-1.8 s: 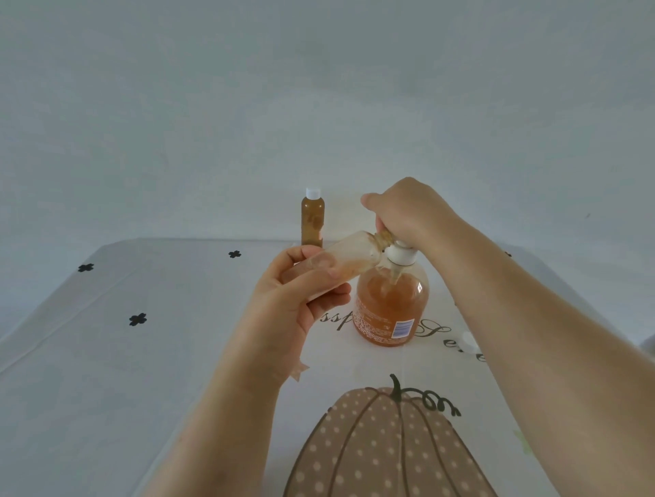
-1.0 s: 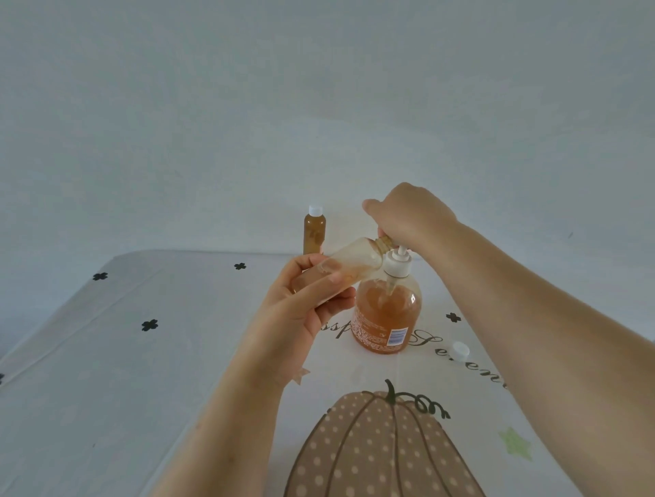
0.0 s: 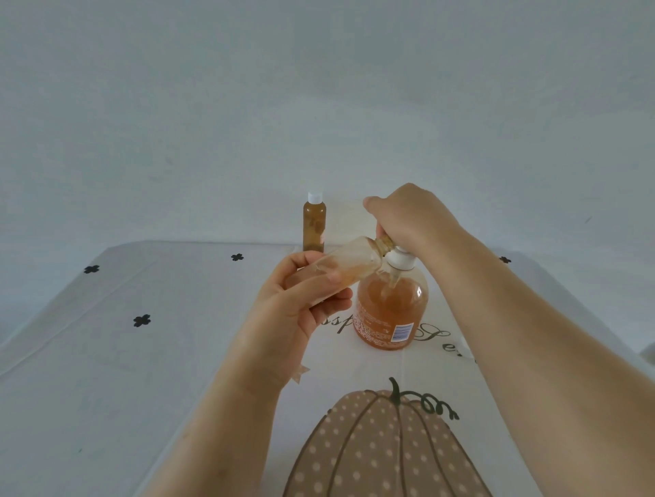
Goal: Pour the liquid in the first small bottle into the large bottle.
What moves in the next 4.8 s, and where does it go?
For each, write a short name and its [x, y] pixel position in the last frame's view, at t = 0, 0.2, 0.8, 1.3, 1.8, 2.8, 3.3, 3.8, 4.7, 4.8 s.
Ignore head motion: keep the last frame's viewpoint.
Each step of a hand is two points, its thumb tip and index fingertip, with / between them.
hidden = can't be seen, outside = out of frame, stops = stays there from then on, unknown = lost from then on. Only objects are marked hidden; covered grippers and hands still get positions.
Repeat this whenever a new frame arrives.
left hand: [340, 280]/[332, 263] [340, 277]/[332, 261] [339, 270]/[339, 262] [338, 278]/[332, 268] [339, 272]/[333, 259] [338, 278]/[332, 266] [339, 271]/[331, 257] [349, 269]/[334, 258] [339, 274]/[329, 260] [339, 272]/[332, 259]
right hand: [375, 201]/[379, 230] [377, 201]/[379, 229] [370, 198]/[381, 229] [368, 207]/[374, 232] [376, 205]/[380, 227] [385, 213]/[378, 229] [380, 201]/[379, 227] [376, 202]/[379, 229] [371, 207]/[375, 232] [373, 207]/[375, 232]

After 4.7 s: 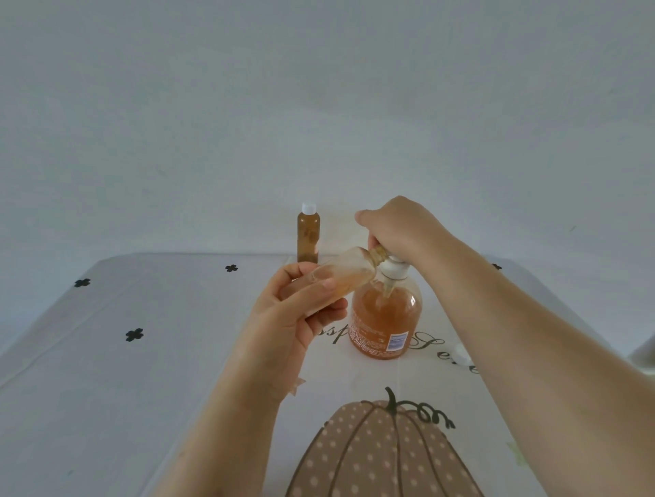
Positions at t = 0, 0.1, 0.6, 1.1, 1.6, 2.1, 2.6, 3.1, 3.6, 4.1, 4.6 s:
right hand: [364, 218]/[369, 242] [366, 217]/[369, 242] [368, 213]/[367, 238] [358, 218]/[362, 250] [362, 217]/[365, 245] [365, 214]/[368, 242] [363, 216]/[368, 237] [363, 218]/[367, 240] [374, 199]/[378, 225] [360, 212]/[368, 238] [358, 216]/[363, 244]

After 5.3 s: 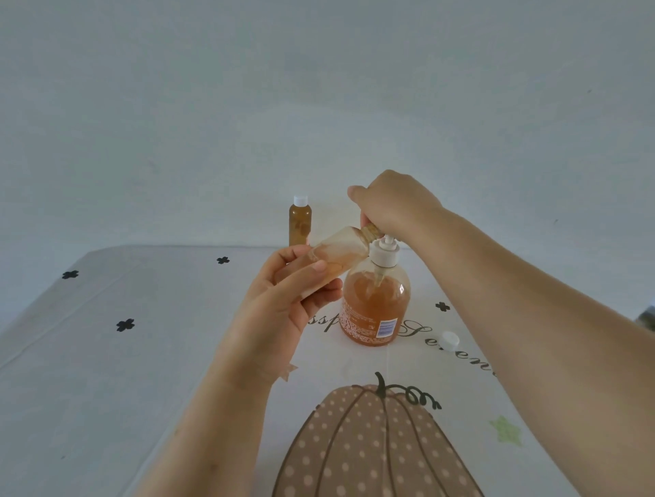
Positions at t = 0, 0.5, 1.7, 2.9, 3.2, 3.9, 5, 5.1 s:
left hand: [326, 266]/[318, 253] [323, 276]/[315, 261] [324, 265]/[318, 253] [324, 268]/[318, 254] [327, 266]/[319, 253] [322, 278]/[316, 266] [331, 271]/[317, 250] [326, 271]/[316, 250]
right hand: [361, 192]/[363, 219] [351, 209]/[357, 228] [361, 208]/[363, 232] [360, 200]/[364, 225] [360, 195]/[366, 227] [367, 209]/[360, 233] [361, 209]/[364, 235] [359, 207]/[364, 232]

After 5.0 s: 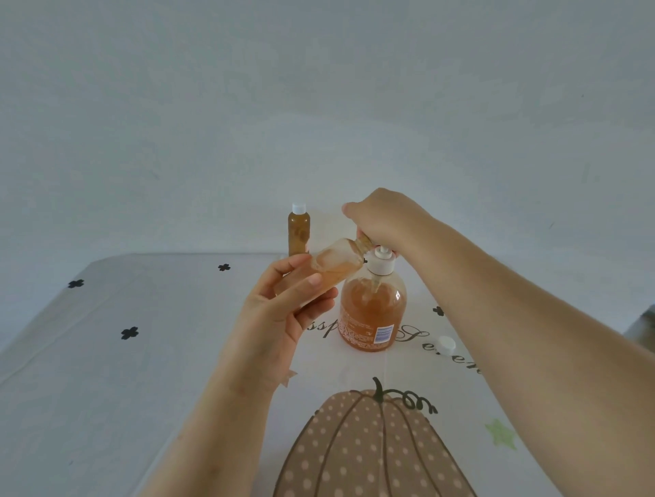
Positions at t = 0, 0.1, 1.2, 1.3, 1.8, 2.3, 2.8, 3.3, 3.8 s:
right hand: [357, 217]/[360, 242] [355, 215]/[361, 239] [356, 196]/[363, 228] [356, 195]/[363, 227] [350, 213]/[360, 233] [351, 214]/[358, 237] [355, 208]/[360, 234] [356, 208]/[360, 234] [352, 214]/[358, 235]

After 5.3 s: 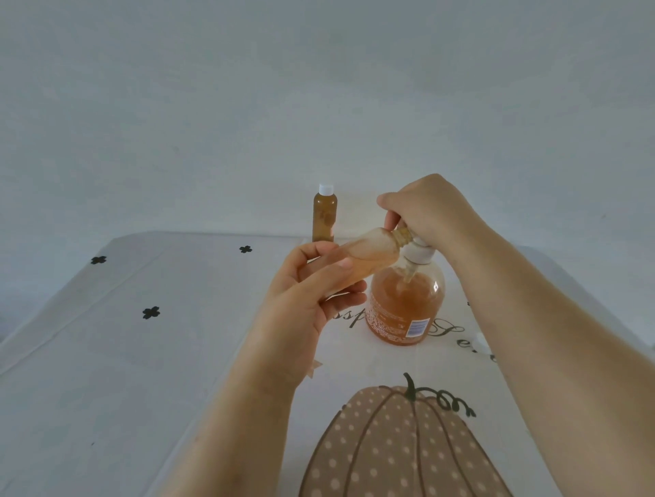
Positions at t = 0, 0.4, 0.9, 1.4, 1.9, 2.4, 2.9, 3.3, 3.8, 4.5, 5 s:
right hand: [384, 203]/[385, 228] [393, 199]/[391, 222] [394, 192]/[394, 217] [389, 196]/[392, 221] [390, 198]/[393, 221] [392, 183]/[400, 214] [389, 196]/[393, 222] [388, 197]/[390, 225] [390, 192]/[395, 221] [383, 186]/[392, 219] [381, 181]/[388, 226]

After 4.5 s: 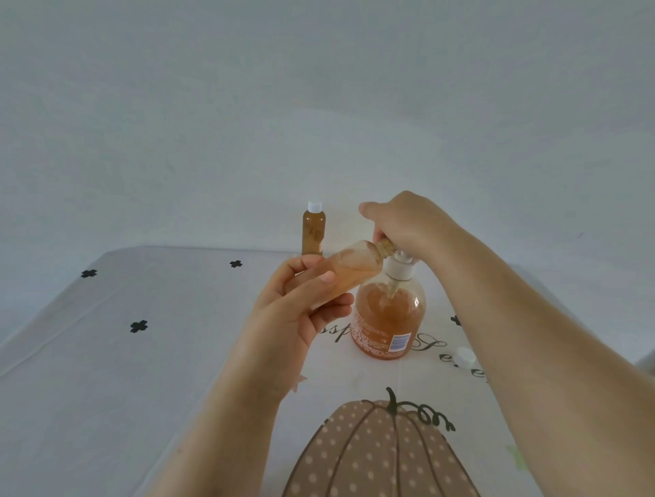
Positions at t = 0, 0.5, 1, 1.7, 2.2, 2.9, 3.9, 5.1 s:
right hand: [366, 206]/[376, 237] [365, 201]/[372, 243] [373, 202]/[379, 237] [375, 208]/[377, 234] [377, 211]/[377, 236] [382, 217]/[380, 234] [372, 225]/[373, 239] [372, 219]/[373, 236]

